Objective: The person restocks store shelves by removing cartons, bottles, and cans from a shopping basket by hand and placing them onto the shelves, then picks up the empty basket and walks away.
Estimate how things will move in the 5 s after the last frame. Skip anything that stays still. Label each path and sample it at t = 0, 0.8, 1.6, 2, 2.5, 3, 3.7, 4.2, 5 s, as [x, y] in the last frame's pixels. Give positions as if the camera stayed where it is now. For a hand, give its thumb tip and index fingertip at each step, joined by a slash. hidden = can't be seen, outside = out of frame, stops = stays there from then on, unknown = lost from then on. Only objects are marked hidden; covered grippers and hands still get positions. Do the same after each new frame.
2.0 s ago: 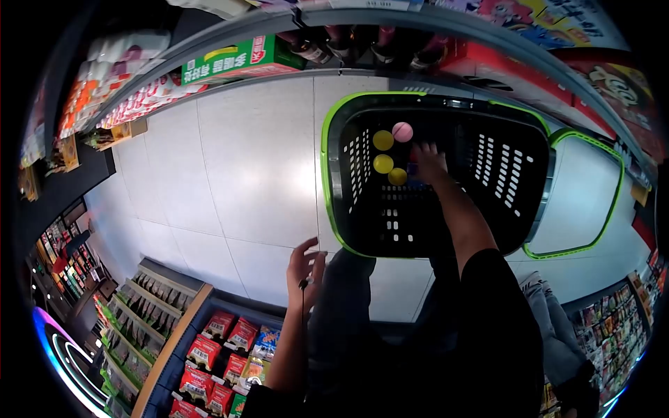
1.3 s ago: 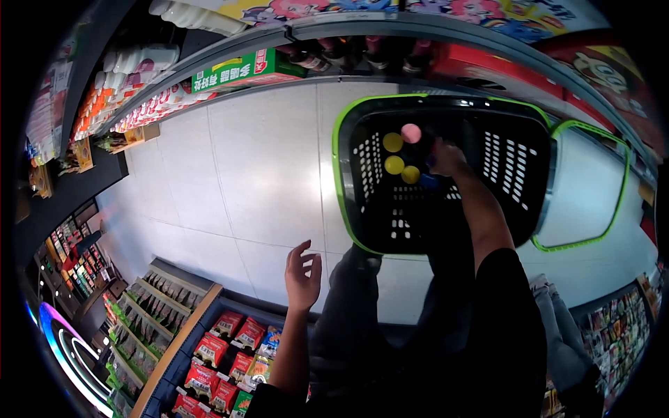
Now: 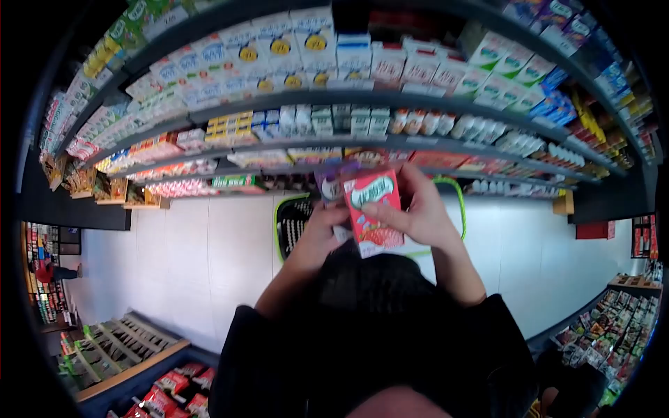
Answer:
red yogurt drink carton: [375, 213] outside outside stops
purple yogurt drink carton: [333, 186] [337, 169] [528, 120] [601, 49] [587, 47] hidden hidden hidden [589, 47]
blue yogurt drink carton: [327, 246] [327, 246] [327, 246] [327, 246] [327, 246] [327, 246] [330, 242] [319, 223] hidden
left hand: [350, 213]/[363, 187] [320, 158]/[356, 148] [523, 133]/[497, 92] [474, 139]/[473, 123] [399, 164]/[403, 152] [277, 261]/[275, 262] [278, 298]/[274, 296] [315, 241]/[328, 220] [474, 183]/[469, 169]

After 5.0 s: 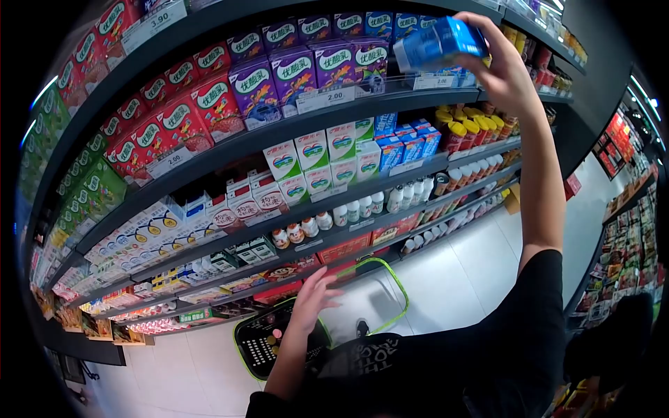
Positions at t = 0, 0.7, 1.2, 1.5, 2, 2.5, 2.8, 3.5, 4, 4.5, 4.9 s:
blue yogurt drink carton: [439, 45] [410, 48] [398, 65] [403, 69] hidden hidden hidden hidden hidden hidden hidden
left hand: [322, 283]/[324, 269] [313, 288]/[316, 279] [315, 289]/[321, 281] [309, 298]/[313, 289] [270, 370]/[271, 369] outside [256, 362]/[252, 356] [282, 353]/[277, 338] [280, 349]/[279, 337] stops
right hand: [458, 60]/[453, 21] [415, 45]/[409, 18] [394, 54]/[388, 35] [396, 53]/[397, 21] [356, 330]/[355, 323] [317, 368]/[318, 364] [282, 342]/[274, 337] [291, 344]/[279, 337] [289, 346]/[282, 336] stops

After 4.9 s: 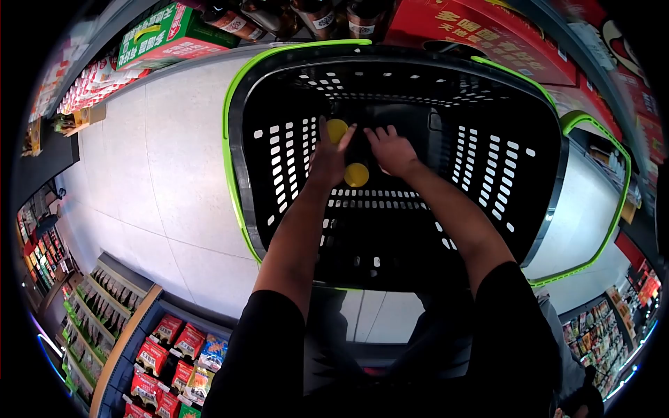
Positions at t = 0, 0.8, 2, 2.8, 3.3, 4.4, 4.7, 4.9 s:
black shopping basket with green handle: [395, 165] [395, 165] [395, 165] [395, 165] [592, 269] [611, 256] [645, 282] [645, 282]

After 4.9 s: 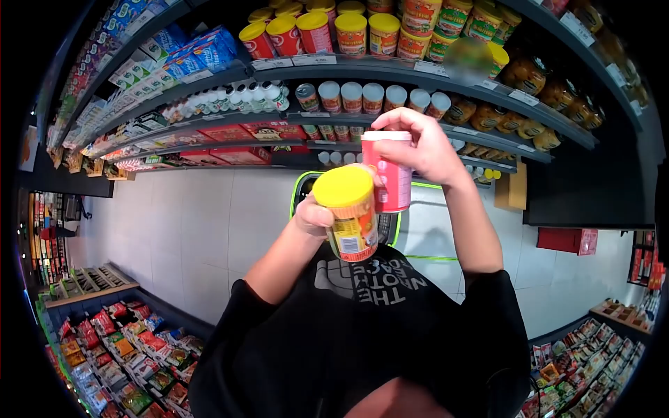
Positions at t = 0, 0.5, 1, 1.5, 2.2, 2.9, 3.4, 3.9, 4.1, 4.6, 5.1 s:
pink porridge can: [389, 170] [290, 139] [303, 114] hidden hidden hidden hidden hidden hidden hidden hidden
orange porridge can with yellow lid: [348, 214] [203, 190] [218, 177] [319, 152] [327, 81] [315, 65] [353, 76] [382, 13] [375, 6] [394, 5] hidden
left hand: [318, 217]/[372, 179] [196, 190]/[254, 162] [212, 186]/[267, 146] [284, 155]/[333, 120] [235, 41]/[350, 13] [324, 109]/[311, 52] [356, 124]/[359, 86] [346, 102]/[321, 56] [323, 140]/[305, 103] [283, 173]/[271, 151] [273, 201]/[270, 194]
right hand: [382, 149]/[377, 120] [297, 95]/[278, 88] [290, 124]/[307, 58] unknown

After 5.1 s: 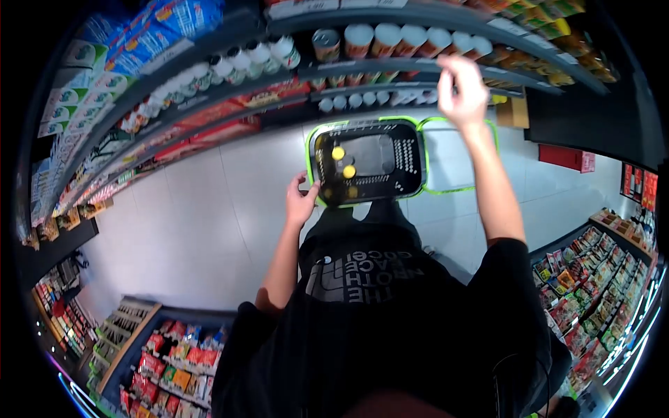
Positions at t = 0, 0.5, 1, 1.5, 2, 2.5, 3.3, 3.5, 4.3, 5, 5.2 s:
yellow porridge can: [349, 171] [349, 171] [354, 169] [424, 176] [502, 176] hidden hidden hidden hidden hidden hidden
green porridge can with yellow lid: [338, 154] [338, 154] [344, 156] [357, 162] [309, 161] [241, 167] [226, 175] [227, 180] [372, 142] [506, 127] [532, 136]
left hand: [317, 183]/[305, 174] [330, 182]/[328, 171] [340, 154]/[340, 149] [354, 178]/[344, 147] [206, 162]/[358, 61] [205, 188]/[242, 87] [204, 193]/[233, 113] [203, 192]/[238, 125] unknown
right hand: [447, 69]/[443, 60] [358, 182]/[367, 167] [348, 174]/[358, 166] [439, 189]/[446, 147] [548, 143]/[484, 87] unknown

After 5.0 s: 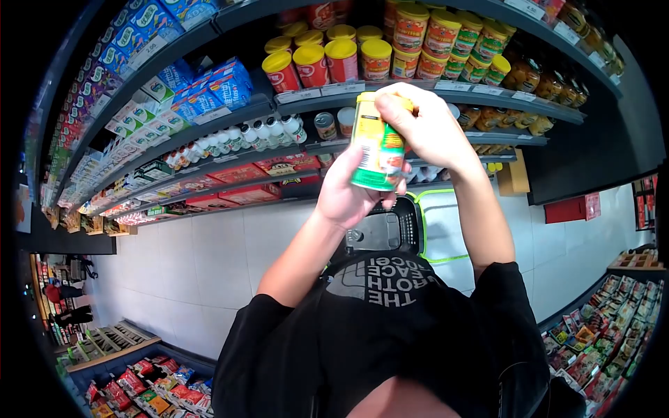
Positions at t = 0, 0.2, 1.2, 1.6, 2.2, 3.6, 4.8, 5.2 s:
green porridge can with yellow lid: [380, 142] [434, 147] [547, 64] [522, 50] hidden hidden [536, 61] [536, 61]
maroon porridge can with black lid: [357, 235] [357, 235] [357, 235] [357, 235] [357, 235] [419, 167] [447, 137] [439, 148]
left hand: [346, 139]/[398, 140] [354, 133]/[429, 143] [436, 185]/[420, 162] [340, 289]/[331, 279] [356, 238]/[354, 238] [438, 255]/[432, 207] [486, 173]/[517, 165] [486, 184]/[474, 151]
right hand: [372, 106]/[379, 106] [417, 98]/[398, 111] [523, 65]/[535, 53] [508, 52]/[513, 45] [393, 221]/[397, 212] [479, 203]/[397, 161] [544, 128]/[503, 114] [489, 153]/[478, 120]

